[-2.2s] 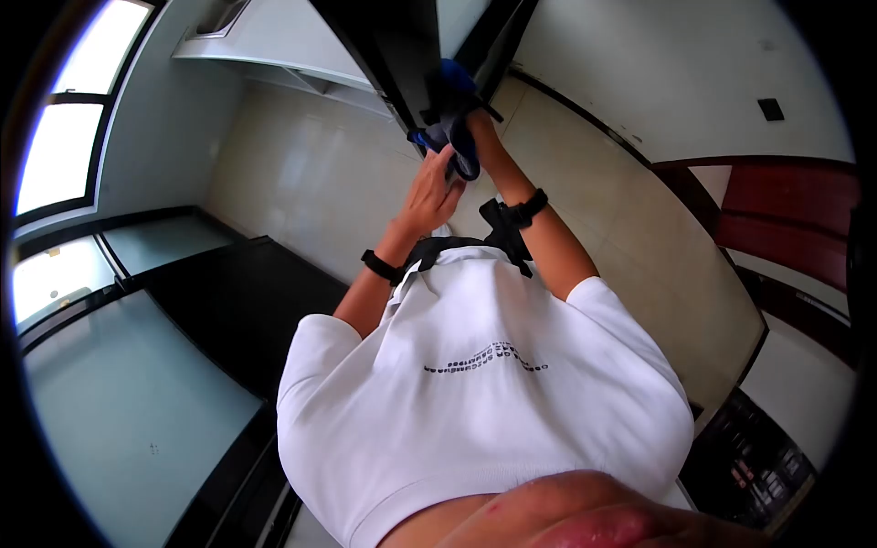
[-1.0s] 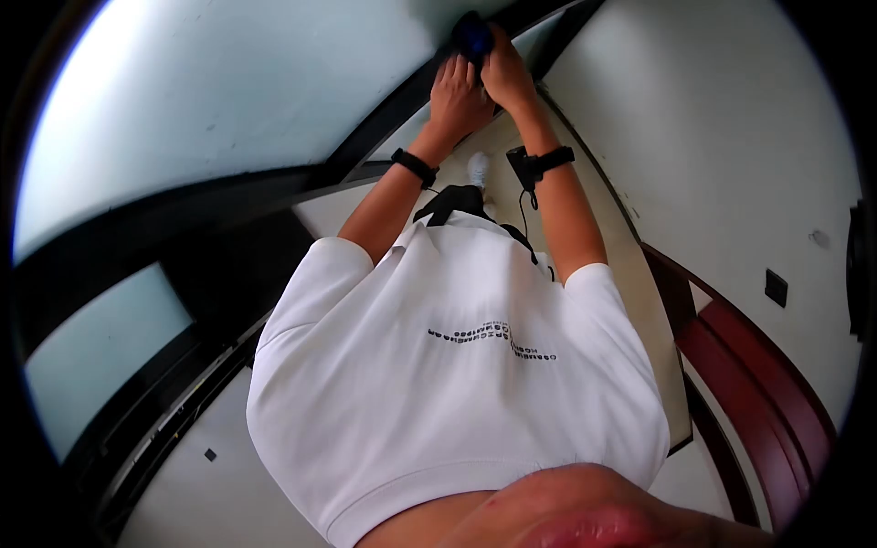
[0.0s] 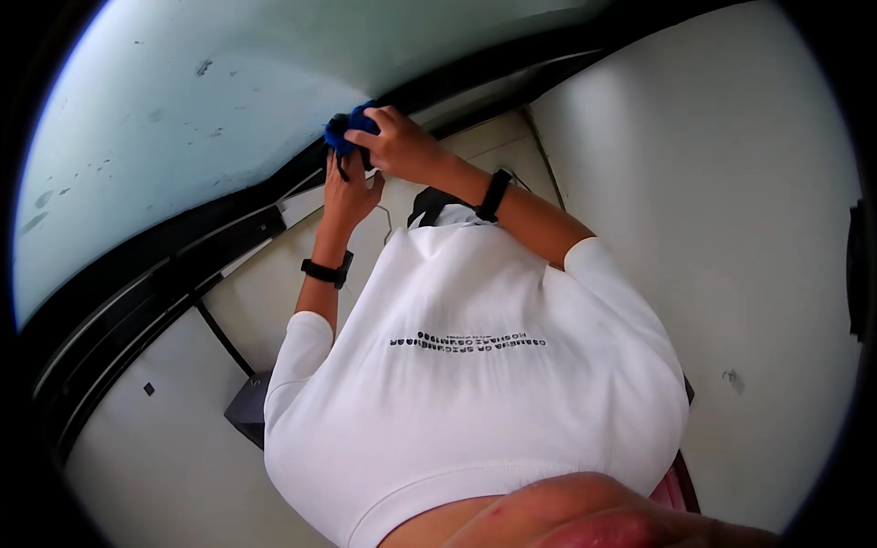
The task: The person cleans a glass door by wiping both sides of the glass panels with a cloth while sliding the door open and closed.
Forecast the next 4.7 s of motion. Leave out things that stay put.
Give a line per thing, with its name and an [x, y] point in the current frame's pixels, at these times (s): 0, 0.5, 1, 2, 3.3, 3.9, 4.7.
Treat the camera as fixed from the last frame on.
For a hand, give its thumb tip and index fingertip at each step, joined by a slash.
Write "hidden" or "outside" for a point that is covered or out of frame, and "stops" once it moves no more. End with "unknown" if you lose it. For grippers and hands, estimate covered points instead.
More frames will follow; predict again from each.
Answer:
blue and grey cleaning cloth: [351, 132] [504, 65] [468, 90] [540, 41] [337, 161] [289, 186] [280, 182]
left hand: [382, 165]/[369, 136] [520, 99]/[525, 74] [475, 129]/[477, 104] [542, 91]/[561, 67] [346, 199]/[350, 184] [273, 195]/[263, 187] [302, 173]/[291, 163]
right hand: [378, 145]/[355, 128] [529, 74]/[525, 42] [464, 98]/[472, 82] [538, 47]/[558, 35] [337, 151]/[344, 139] [289, 166]/[302, 152] [281, 189]/[292, 160]

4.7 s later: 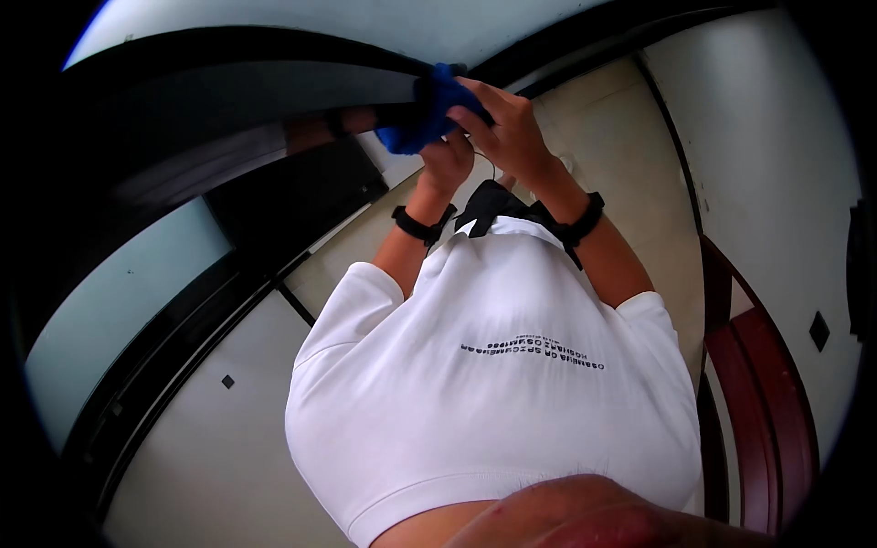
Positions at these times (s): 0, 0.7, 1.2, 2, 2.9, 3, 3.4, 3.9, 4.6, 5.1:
blue and grey cleaning cloth: [429, 112] [376, 109] [428, 110] [457, 134] [441, 131] [439, 131] [448, 120] [416, 134] [472, 116] [441, 128]
left hand: [447, 107]/[437, 91] [381, 120]/[360, 95] [439, 119]/[411, 97] [442, 140]/[439, 131] [419, 139]/[420, 116] [419, 138]/[422, 116] [393, 126]/[388, 103] [351, 115]/[244, 103] [303, 161]/[258, 93] [318, 139]/[293, 96]
right hand: [444, 113]/[453, 77] [386, 135]/[398, 78] [431, 124]/[448, 93] [475, 155]/[481, 111] [442, 144]/[459, 101] [441, 140]/[458, 101] [458, 116]/[468, 97] [428, 127]/[455, 111] [472, 112]/[489, 106] [434, 125]/[459, 112]

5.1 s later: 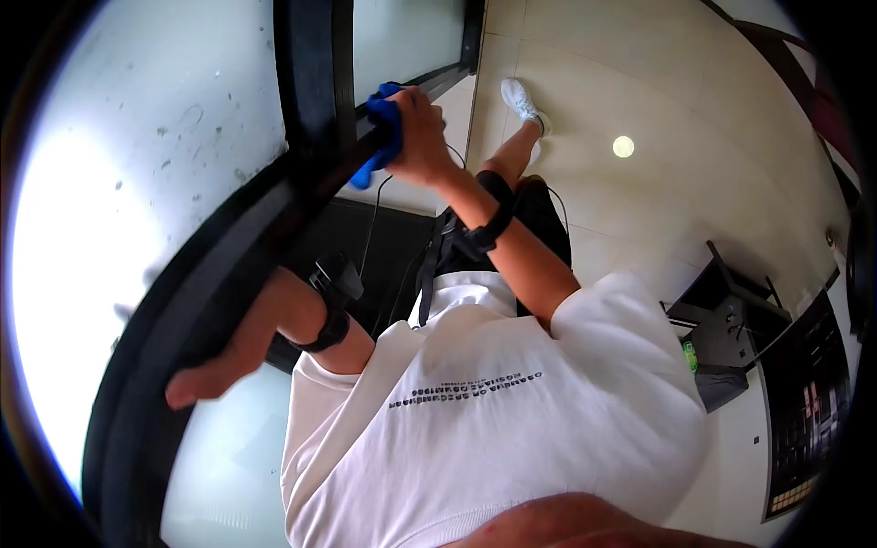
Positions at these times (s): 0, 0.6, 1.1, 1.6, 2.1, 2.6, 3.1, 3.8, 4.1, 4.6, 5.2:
blue and grey cleaning cloth: [381, 132] [413, 218] [300, 541] outside [401, 211] [432, 160] [290, 443] [318, 350] [309, 448] [360, 192] [452, 270]
left hand: [168, 346]/[127, 322] [235, 282]/[132, 349] [171, 328]/[111, 278] [177, 218]/[174, 215] [229, 227]/[230, 200] [346, 224]/[353, 184] [318, 244]/[329, 213] [249, 257]/[276, 225] [163, 323]/[135, 285] [304, 134]/[309, 104] [395, 281]/[408, 245]
right hand: [373, 136]/[378, 98] [426, 201]/[422, 174] unknown

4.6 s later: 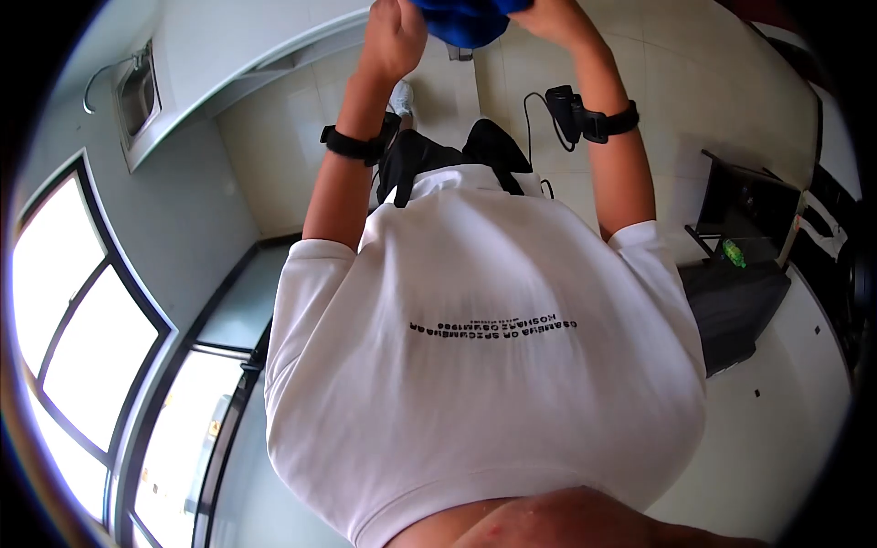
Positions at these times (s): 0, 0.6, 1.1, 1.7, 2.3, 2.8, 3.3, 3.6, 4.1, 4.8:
blue and grey cleaning cloth: [463, 18] [540, 23] [481, 42] outside outside hidden outside hidden outside hidden
left hand: [399, 18]/[399, 3] [516, 16]/outside [466, 27]/[486, 5] outside outside unknown
right hand: outside [550, 27]/[572, 14] [485, 50]/[512, 36] outside outside outside outside outside outside outside

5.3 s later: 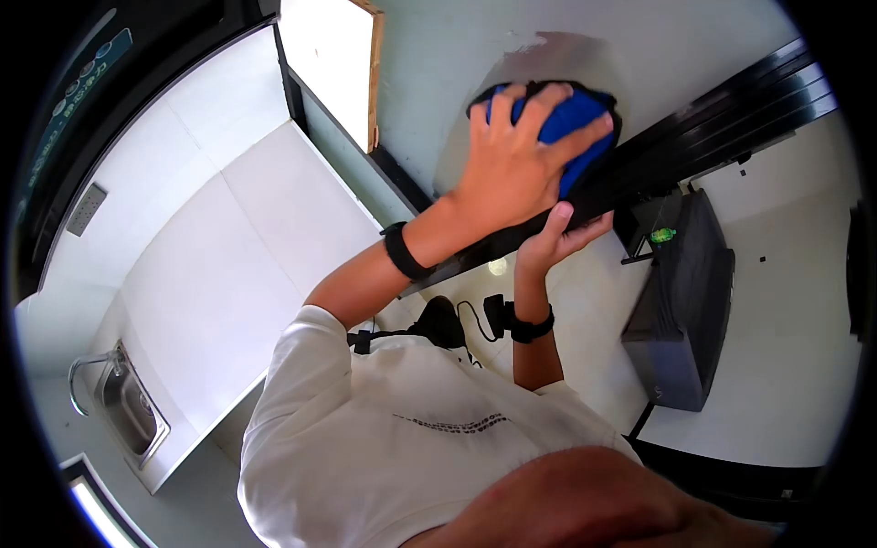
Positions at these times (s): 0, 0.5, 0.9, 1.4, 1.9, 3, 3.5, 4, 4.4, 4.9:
blue and grey cleaning cloth: [559, 132] [619, 155] [483, 157] [440, 176] [545, 49] [485, 202] [472, 46] [435, 126] [438, 103] [425, 207]
left hand: [552, 141]/[596, 106] [573, 167]/[616, 136] [490, 135]/[478, 93] [432, 177]/[433, 162] [533, 80]/[547, 5] [458, 195]/[495, 204] [455, 42]/outside [459, 123]/[455, 71] [459, 70]/[441, 22] [435, 208]/[436, 191]
right hand: [563, 198]/[603, 187] [564, 201]/[602, 188] [565, 202]/[604, 186] [567, 202]/[604, 188] [544, 222]/[586, 236] [403, 240]/[433, 196] [408, 152]/[454, 106] [397, 187]/[440, 151] [414, 187]/[468, 144] [409, 245]/[442, 204]

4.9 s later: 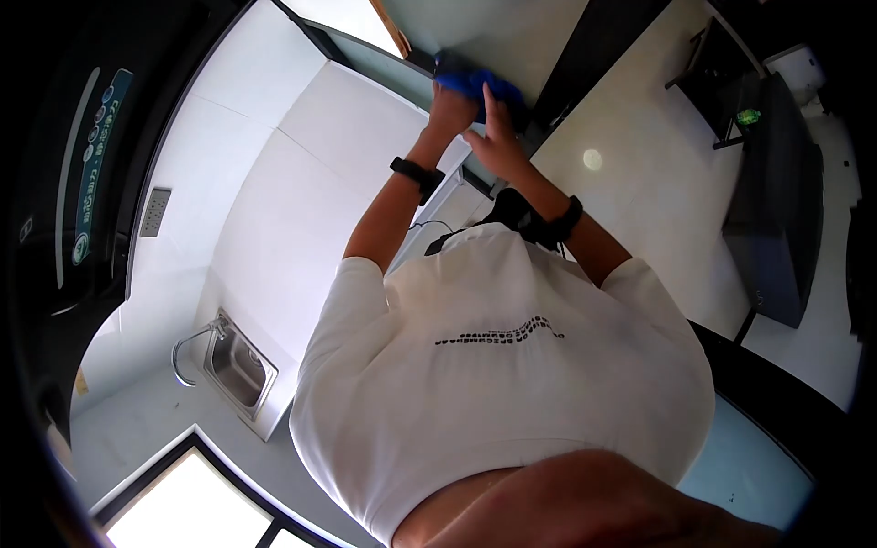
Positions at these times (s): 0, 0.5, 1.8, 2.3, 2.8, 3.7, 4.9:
blue and grey cleaning cloth: [477, 92] [482, 102] [398, 64] [466, 68] [505, 163] outside outside
left hand: [487, 90]/[483, 74] [498, 113]/[490, 86] [387, 44]/[406, 49] [459, 65]/[445, 39] [509, 127]/[514, 114] outside unknown
right hand: [465, 129]/[487, 81] [465, 136]/[490, 91] [405, 40]/[404, 23] [470, 149]/[478, 104] [529, 176]/[517, 153] [601, 70]/[610, 37] [602, 39]/[651, 17]

